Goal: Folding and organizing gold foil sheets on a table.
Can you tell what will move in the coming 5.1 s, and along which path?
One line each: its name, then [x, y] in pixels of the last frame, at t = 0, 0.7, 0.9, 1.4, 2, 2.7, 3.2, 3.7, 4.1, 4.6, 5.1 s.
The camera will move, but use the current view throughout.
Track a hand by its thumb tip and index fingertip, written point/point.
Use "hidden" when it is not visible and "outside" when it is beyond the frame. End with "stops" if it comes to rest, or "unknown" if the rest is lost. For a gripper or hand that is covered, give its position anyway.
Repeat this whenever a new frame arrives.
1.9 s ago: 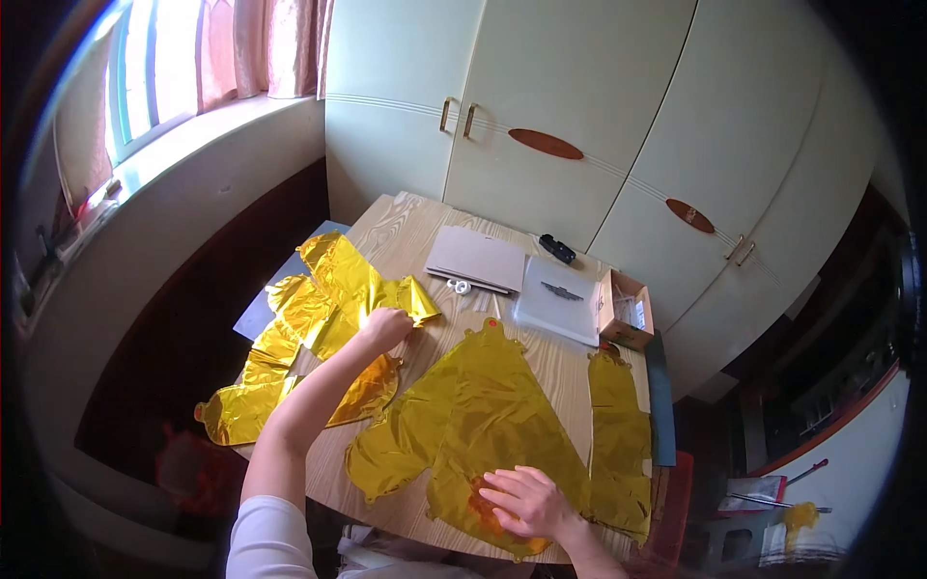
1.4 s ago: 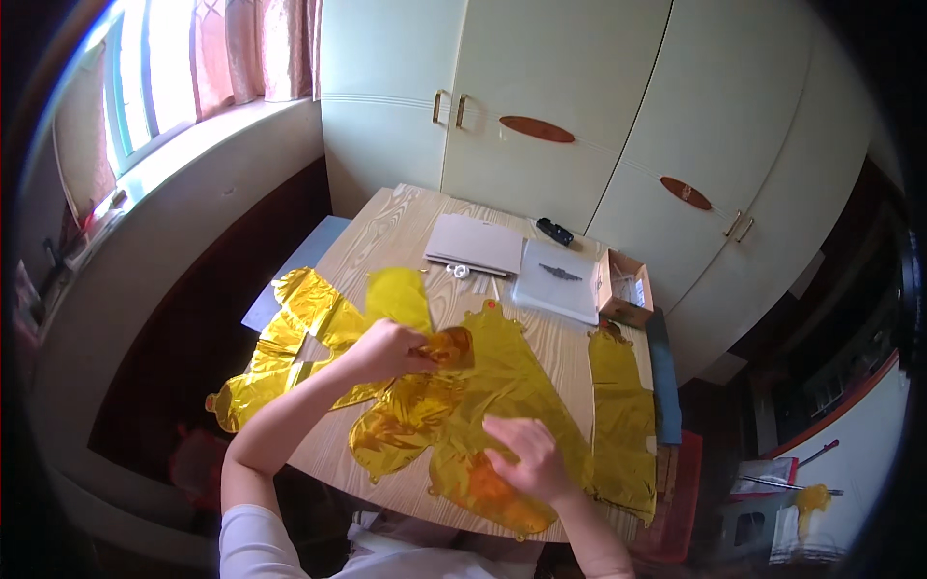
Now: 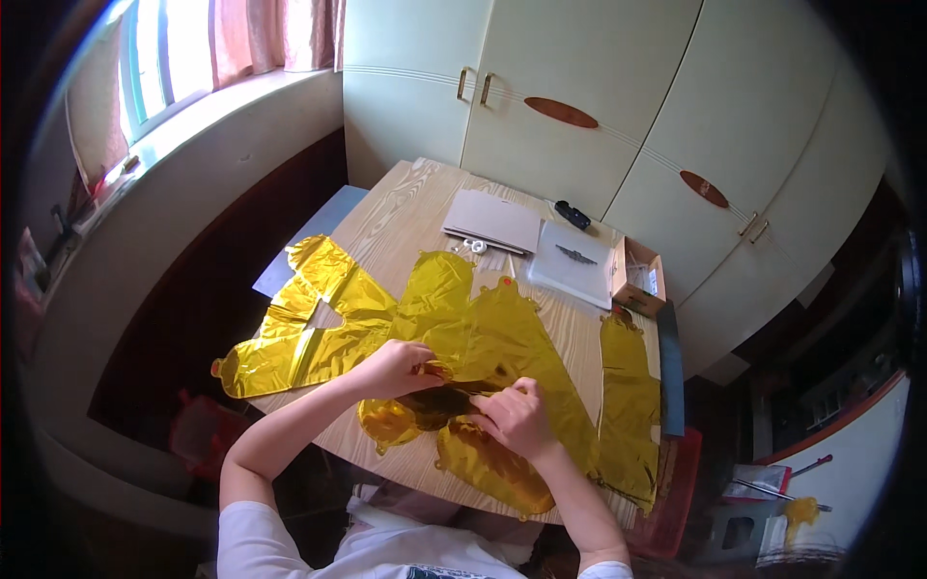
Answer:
gold foil letter balloon: [442, 355] [441, 362] [441, 360] [443, 365] [455, 362] [503, 416] stops
left hand: [436, 384]/[439, 371] [433, 395]/[434, 384] [426, 390]/[423, 382] [424, 396]/[422, 370] [404, 343]/[413, 327] [438, 423]/[453, 415] [460, 413]/[465, 394] [485, 423]/[495, 389] [491, 422]/[507, 382] unknown
right hand: [474, 414]/[477, 397] [482, 394]/[480, 393] [469, 399]/[482, 391] [479, 397]/[485, 387] [520, 369]/[521, 364] [532, 509]/[532, 507] [529, 502]/[528, 498] stops

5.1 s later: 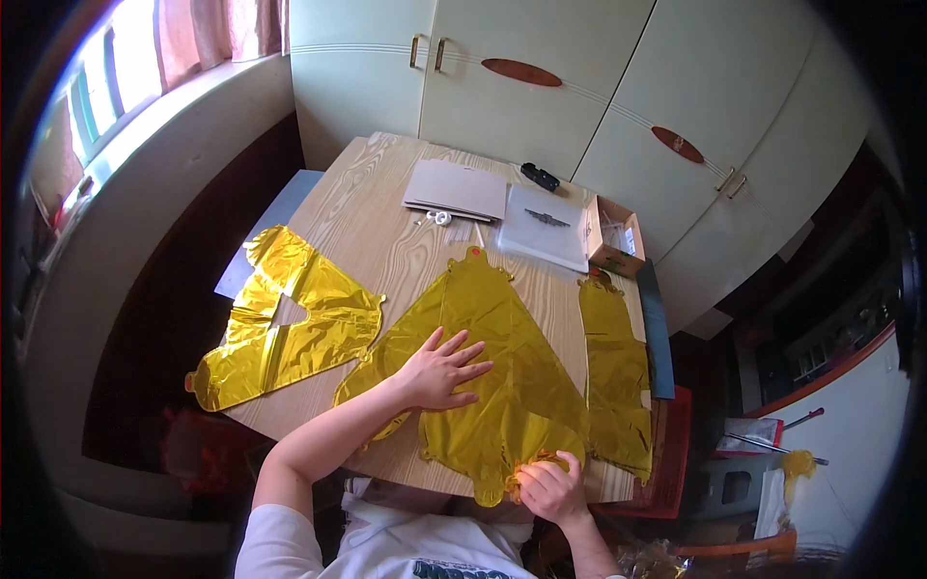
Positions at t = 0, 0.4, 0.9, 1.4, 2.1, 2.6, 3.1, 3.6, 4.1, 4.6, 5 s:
gold foil letter balloon: [491, 398] [488, 400] [489, 400] [492, 399] [490, 401] [487, 400] [485, 402] [485, 404] [484, 416] [486, 412] [492, 413]
right hand: [522, 484]/[522, 475] [523, 485]/[521, 476] [539, 407]/[546, 388] [511, 350]/[532, 332] [528, 358]/[531, 363] [511, 387]/[507, 357] [505, 370]/[505, 348] [499, 383]/[505, 325] [500, 388]/[503, 322] [498, 394]/[508, 317] [538, 459]/[566, 418]

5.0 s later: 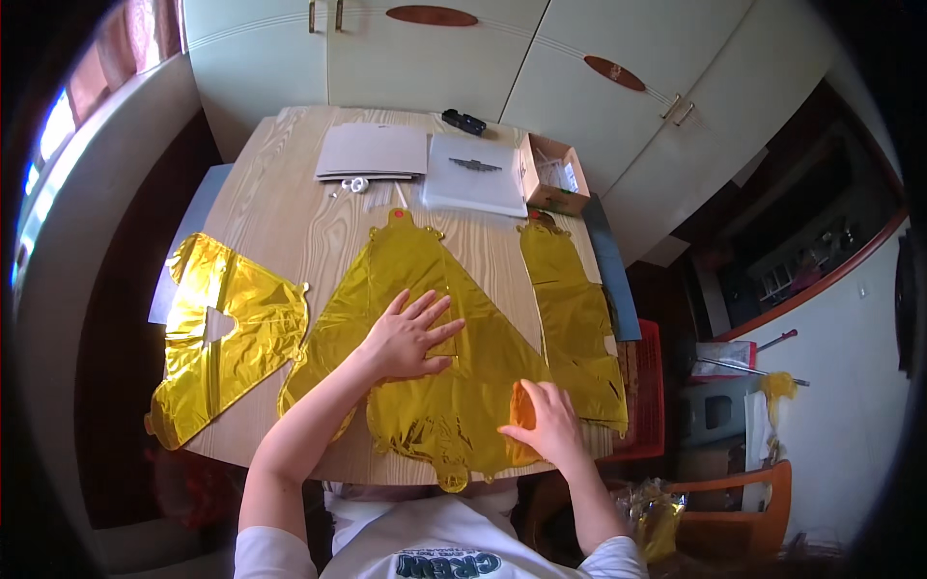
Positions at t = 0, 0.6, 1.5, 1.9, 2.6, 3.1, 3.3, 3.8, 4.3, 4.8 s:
gold foil letter balloon: [446, 388] [448, 393] [427, 401] [423, 401] [424, 404] [423, 406] [424, 407] [420, 406] stops
right hand: [504, 428]/[527, 380] [524, 447]/[552, 413] [395, 459]/[386, 450] [418, 453]/[418, 428] [451, 430]/[464, 390] [451, 433]/[455, 394] [451, 439]/[459, 387] [455, 476]/[462, 384] [493, 429]/[514, 410] [450, 443]/[461, 435]

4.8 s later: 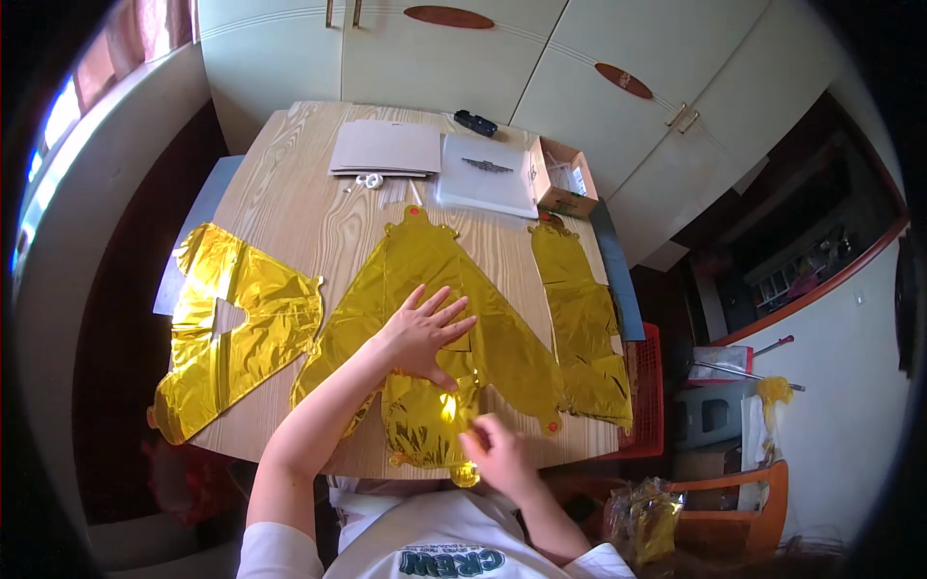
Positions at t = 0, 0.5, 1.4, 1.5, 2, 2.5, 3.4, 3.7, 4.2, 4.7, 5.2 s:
right hand: [464, 438]/[474, 430] [447, 445]/[452, 427] [470, 438]/[471, 398] [469, 440]/[471, 393] [470, 451]/[470, 372] [474, 468]/[472, 373] [522, 366]/[541, 328] [533, 376]/[546, 340] [442, 389]/[453, 362] [446, 377]/[446, 361] [487, 376]/[473, 364]

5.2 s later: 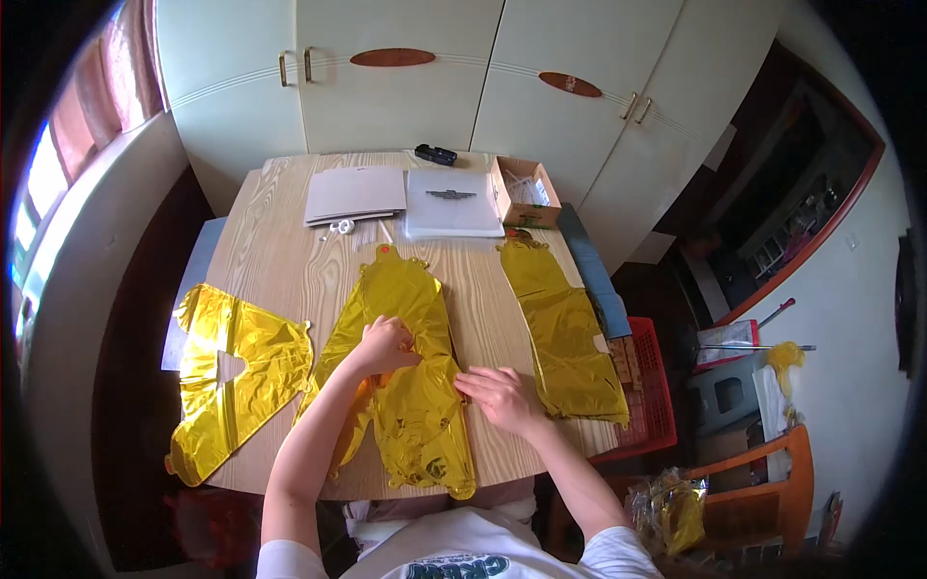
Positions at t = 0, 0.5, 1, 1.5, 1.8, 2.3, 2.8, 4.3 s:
gold A-shaped foil balloon with red dots: [395, 310] [395, 310] [391, 326] [391, 328] [390, 327] [383, 326] stops
left hand: [418, 361]/[405, 351] [415, 364]/[402, 353] [441, 385]/[444, 372] [449, 398]/[454, 381] [448, 384]/[451, 364] [449, 345]/[444, 328] [439, 316]/[438, 309] unknown
right hand: [475, 393]/[459, 383] [477, 400]/[464, 397] [471, 401]/[465, 397] [470, 404]/[464, 398] [473, 403]/[464, 398] [471, 400]/[466, 400] [477, 404]/[466, 402] [482, 403]/[462, 389]

